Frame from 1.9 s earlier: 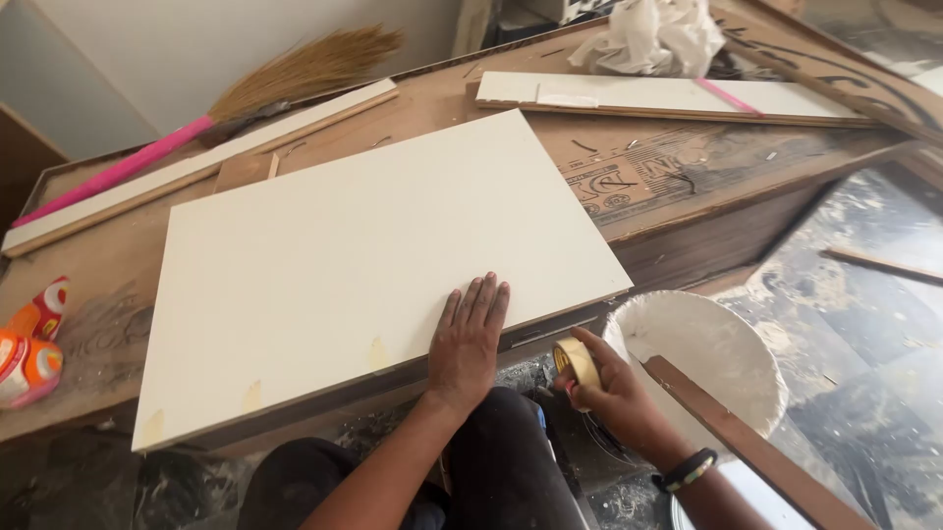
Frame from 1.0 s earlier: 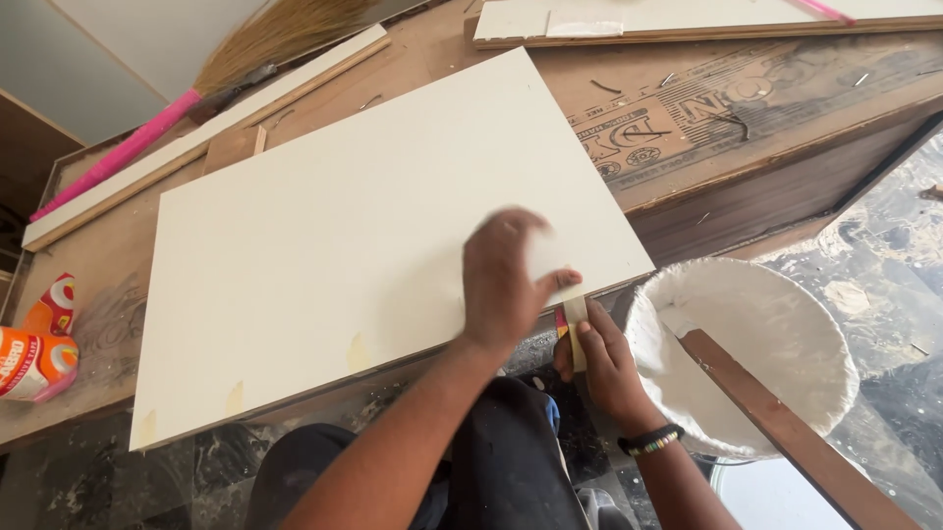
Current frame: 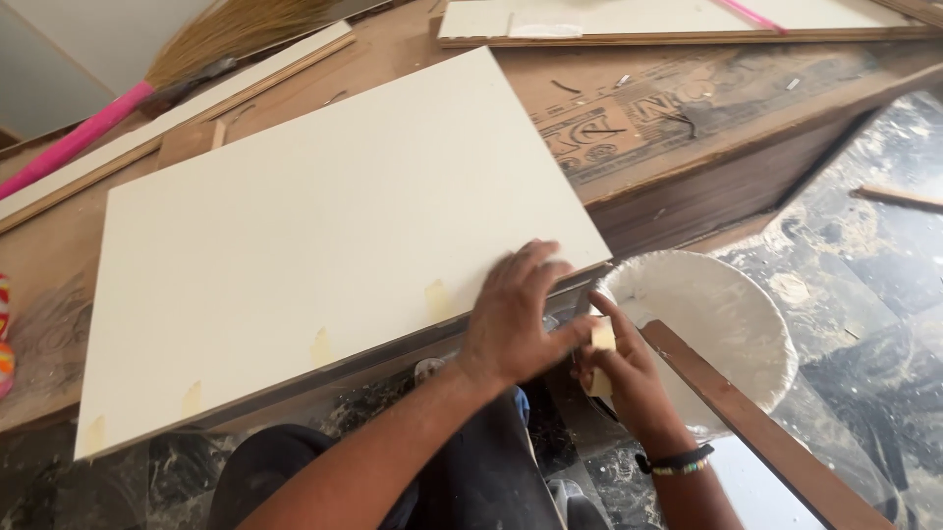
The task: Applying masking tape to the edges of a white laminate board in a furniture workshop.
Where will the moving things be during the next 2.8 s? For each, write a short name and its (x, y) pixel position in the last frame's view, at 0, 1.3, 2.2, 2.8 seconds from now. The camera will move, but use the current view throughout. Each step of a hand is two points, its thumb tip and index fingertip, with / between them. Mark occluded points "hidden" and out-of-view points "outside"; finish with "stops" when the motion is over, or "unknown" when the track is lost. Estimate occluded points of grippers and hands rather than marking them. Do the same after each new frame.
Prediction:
white laminate board: (321, 247) (321, 247) (285, 251) (283, 252)
masking tape roll: (597, 355) hidden (632, 278) (629, 279)
left hand: (593, 327)/(563, 260) (598, 283)/(595, 235) (178, 435)/(149, 401) (191, 433)/(170, 411)
right hand: (590, 348)/(592, 298) (584, 290)/(551, 281) (614, 264)/(626, 252) (607, 266)/(612, 254)

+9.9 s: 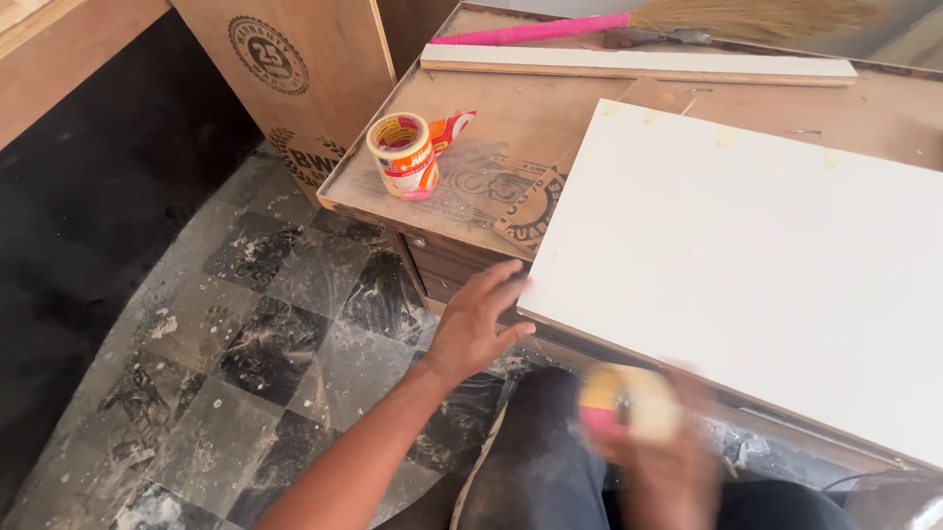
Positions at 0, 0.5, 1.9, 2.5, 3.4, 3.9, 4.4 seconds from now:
masking tape roll: (629, 406) (536, 376) (510, 380) (549, 406) (535, 392) (602, 436) (624, 452)
left hand: (534, 328)/(526, 276) (547, 375)/(531, 366) (540, 317)/(573, 302) (586, 376)/(580, 369) (583, 369)/(600, 324) (643, 391)/(649, 325) (686, 404)/(673, 401)
right hand: (573, 510)/(630, 435) (528, 410)/(559, 334) (544, 356)/(524, 349) (551, 407)/(579, 364) (565, 367)/(548, 374) (625, 442)/(634, 404) (643, 433)/(640, 392)

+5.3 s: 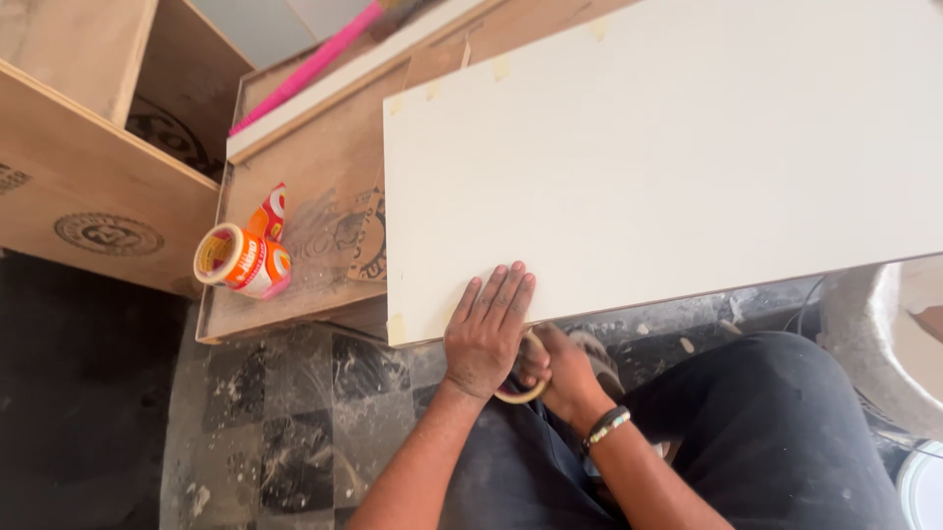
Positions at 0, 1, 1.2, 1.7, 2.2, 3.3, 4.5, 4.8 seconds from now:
masking tape roll: (522, 368) (615, 344) (608, 351) (620, 365) (709, 382) (740, 360) (779, 355) (763, 348)
left hand: (524, 308)/(526, 274) (622, 279)/(595, 253) (629, 322)/(617, 267) (606, 300)/(616, 265) (727, 316)/(716, 318) (701, 311)/(706, 250) (856, 378)/(831, 294) (823, 278)/(807, 271)
right hand: (541, 327)/(528, 337) (624, 325)/(601, 307) (617, 325)/(602, 322) (646, 328)/(631, 336) (722, 373)/(720, 307) (764, 346)/(745, 326) (814, 334)/(780, 327) (797, 322)/(758, 323)

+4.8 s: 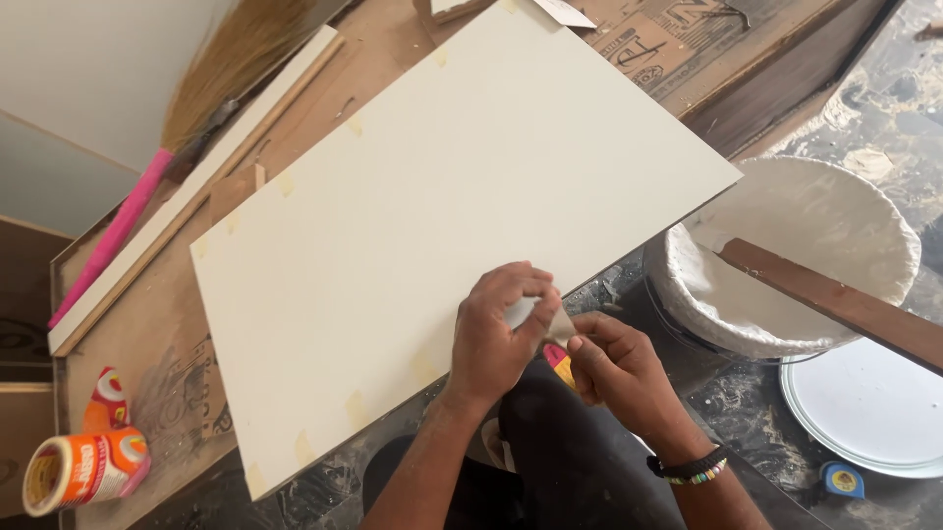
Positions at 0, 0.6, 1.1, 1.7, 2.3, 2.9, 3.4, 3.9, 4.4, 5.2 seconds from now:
masking tape roll: (563, 364) (569, 357) hidden hidden (655, 324) (648, 334) (663, 324) (677, 314) (708, 284) (718, 282)
left hand: (560, 301)/(554, 296) (551, 281)/(503, 249) (540, 327)/(525, 281) (549, 317)/(527, 279) (678, 332)/(645, 300) (647, 255)/(612, 236) (616, 275)/(609, 224) (659, 272)/(615, 221) (711, 209)/(680, 207) (675, 232)/(651, 174)
right hand: (577, 334)/(558, 341) (574, 330)/(549, 326) (555, 326)/(545, 341) (767, 69)/(756, 76) (660, 347)/(654, 279) (654, 306)/(622, 300) (627, 278)/(623, 300) (671, 308)/(655, 268) (706, 249)/(676, 243) (677, 249)/(662, 258)

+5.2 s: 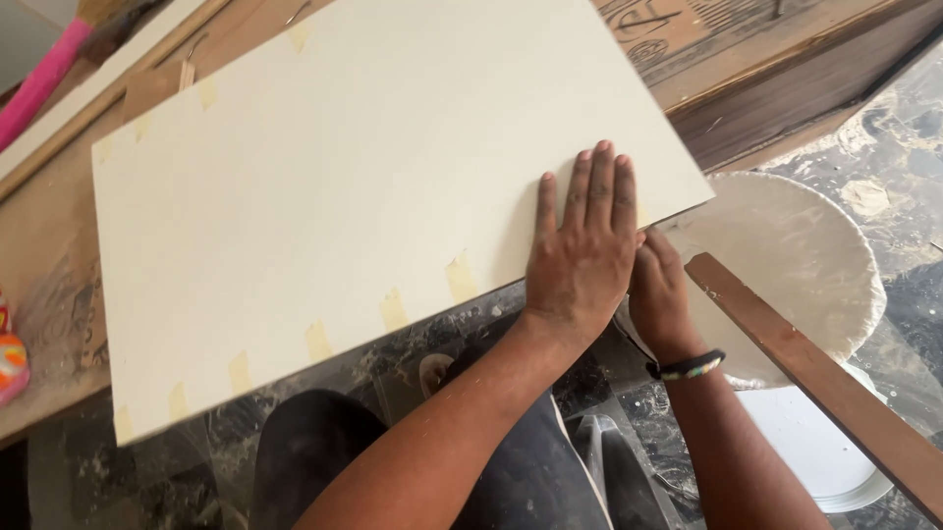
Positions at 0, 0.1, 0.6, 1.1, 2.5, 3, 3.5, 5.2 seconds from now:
white laminate board: (376, 174) (376, 174) (376, 174) (376, 174) (376, 174) (357, 193) (470, 208) (391, 211)
masking tape roll: (659, 289) (661, 289) (666, 291) (668, 256) hidden hidden hidden hidden
left hand: (631, 224)/(618, 154) (630, 222)/(621, 154) (682, 258)/(652, 234) (678, 144)/(616, 99) (442, 360)/(382, 268) (194, 348)/(149, 333) unknown
right hand: (635, 242)/(617, 247) (625, 239)/(607, 243) (657, 301)/(667, 217) (687, 219)/(663, 226) unknown

